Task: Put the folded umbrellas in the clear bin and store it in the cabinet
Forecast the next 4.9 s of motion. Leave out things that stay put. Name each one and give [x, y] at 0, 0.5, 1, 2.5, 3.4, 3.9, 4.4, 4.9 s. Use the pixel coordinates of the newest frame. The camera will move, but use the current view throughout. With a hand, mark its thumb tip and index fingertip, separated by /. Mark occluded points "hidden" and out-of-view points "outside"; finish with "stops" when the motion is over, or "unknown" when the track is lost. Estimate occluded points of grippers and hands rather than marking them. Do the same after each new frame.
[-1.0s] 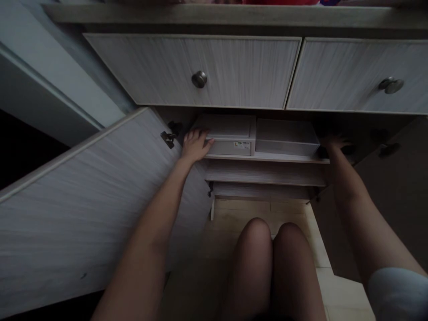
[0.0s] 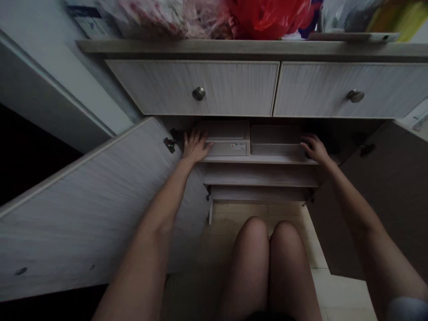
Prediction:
light wood cabinet door: [107, 214] [107, 214] [131, 218] [220, 174] [219, 171] [219, 172] [214, 181] [214, 181]
light wood cabinet door: [385, 201] [385, 201] [382, 202] [314, 169] [316, 170] [317, 173] [326, 184] [326, 184]

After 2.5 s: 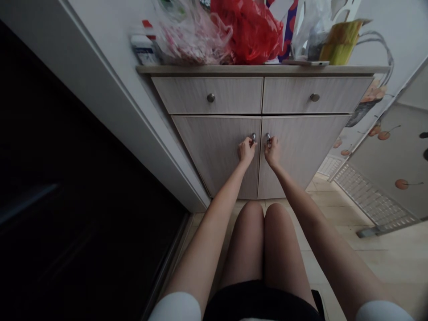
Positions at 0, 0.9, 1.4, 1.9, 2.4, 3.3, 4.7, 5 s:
light wood cabinet door: [222, 160] [221, 158] [221, 159] [219, 159] [219, 159] [220, 164] [151, 186] [145, 182]
light wood cabinet door: [299, 159] [299, 157] [299, 158] [299, 158] [299, 158] [300, 163] hidden [365, 178]
left hand: [255, 144]/[254, 143] [255, 141]/[255, 139] [254, 143]/[255, 139] [240, 136]/[244, 155] [240, 139]/[244, 158] [248, 157]/[249, 160] [115, 217]/[115, 202] [188, 178]/[179, 170]
right hand: [266, 145]/[267, 142] [265, 141]/[267, 138] [264, 141]/[265, 138] [282, 136]/[278, 154] [280, 138]/[277, 156] [277, 156]/[274, 159] unknown

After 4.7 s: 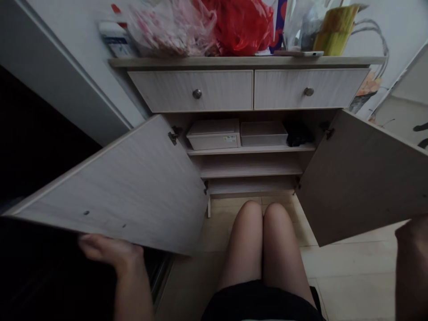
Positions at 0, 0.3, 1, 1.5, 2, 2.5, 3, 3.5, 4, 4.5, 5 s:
light wood cabinet door: [137, 192] [129, 189] stops
clear plastic bin: [263, 135] [263, 135] [263, 135] [264, 135] [266, 150] [264, 189] [262, 195] [264, 194] [262, 192] [264, 194] [265, 194]
black plaid folded umbrella: hidden hidden hidden hidden hidden hidden hidden [290, 134] [290, 135] [289, 140] [268, 185]
left hand: [89, 233]/[90, 215] [175, 184]/[164, 175] [243, 136]/[243, 139] [245, 137]/[243, 140] [241, 159]/[240, 161] [232, 202]/[234, 204] [228, 197]/[229, 193] [234, 196]/[233, 191] stops

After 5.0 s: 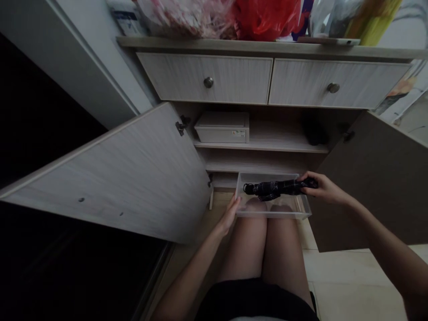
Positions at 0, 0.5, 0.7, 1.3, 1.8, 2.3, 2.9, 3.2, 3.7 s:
black plaid folded umbrella: [278, 188] [269, 185] stops
navy patterned folded umbrella: hidden hidden hidden [310, 129] [309, 132] [302, 141] [274, 193] [268, 195] [267, 196]
right hand: [301, 189]/[300, 184] [290, 189]/[284, 183] [288, 190]/[284, 182] [311, 142]/[313, 139] [306, 144]/[311, 140] [311, 144]/[314, 145] [297, 195]/[297, 189] [292, 198]/[290, 192] [292, 202]/[287, 195]

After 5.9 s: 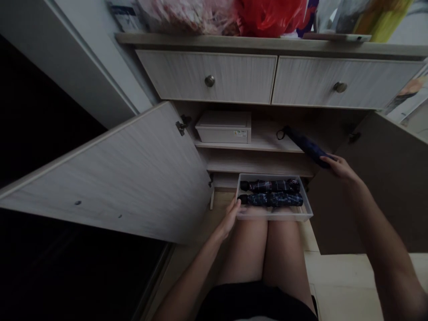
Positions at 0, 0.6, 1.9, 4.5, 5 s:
clear plastic bin: [273, 197] [274, 198] [277, 200] [299, 159] hidden
white plastic drawer case: [224, 128] [224, 128] [224, 128] [230, 149] [234, 151]
dark blue folded umbrella: [309, 148] [283, 206] [299, 166] stops
left hand: [241, 198]/[242, 193] [243, 199]/[245, 193] [205, 124]/[198, 126] [196, 148]/[201, 151] [200, 150]/[205, 151]
right hand: [319, 157]/[319, 155] [304, 208]/[295, 198] [303, 193]/[294, 197] [329, 156]/[323, 159] unknown

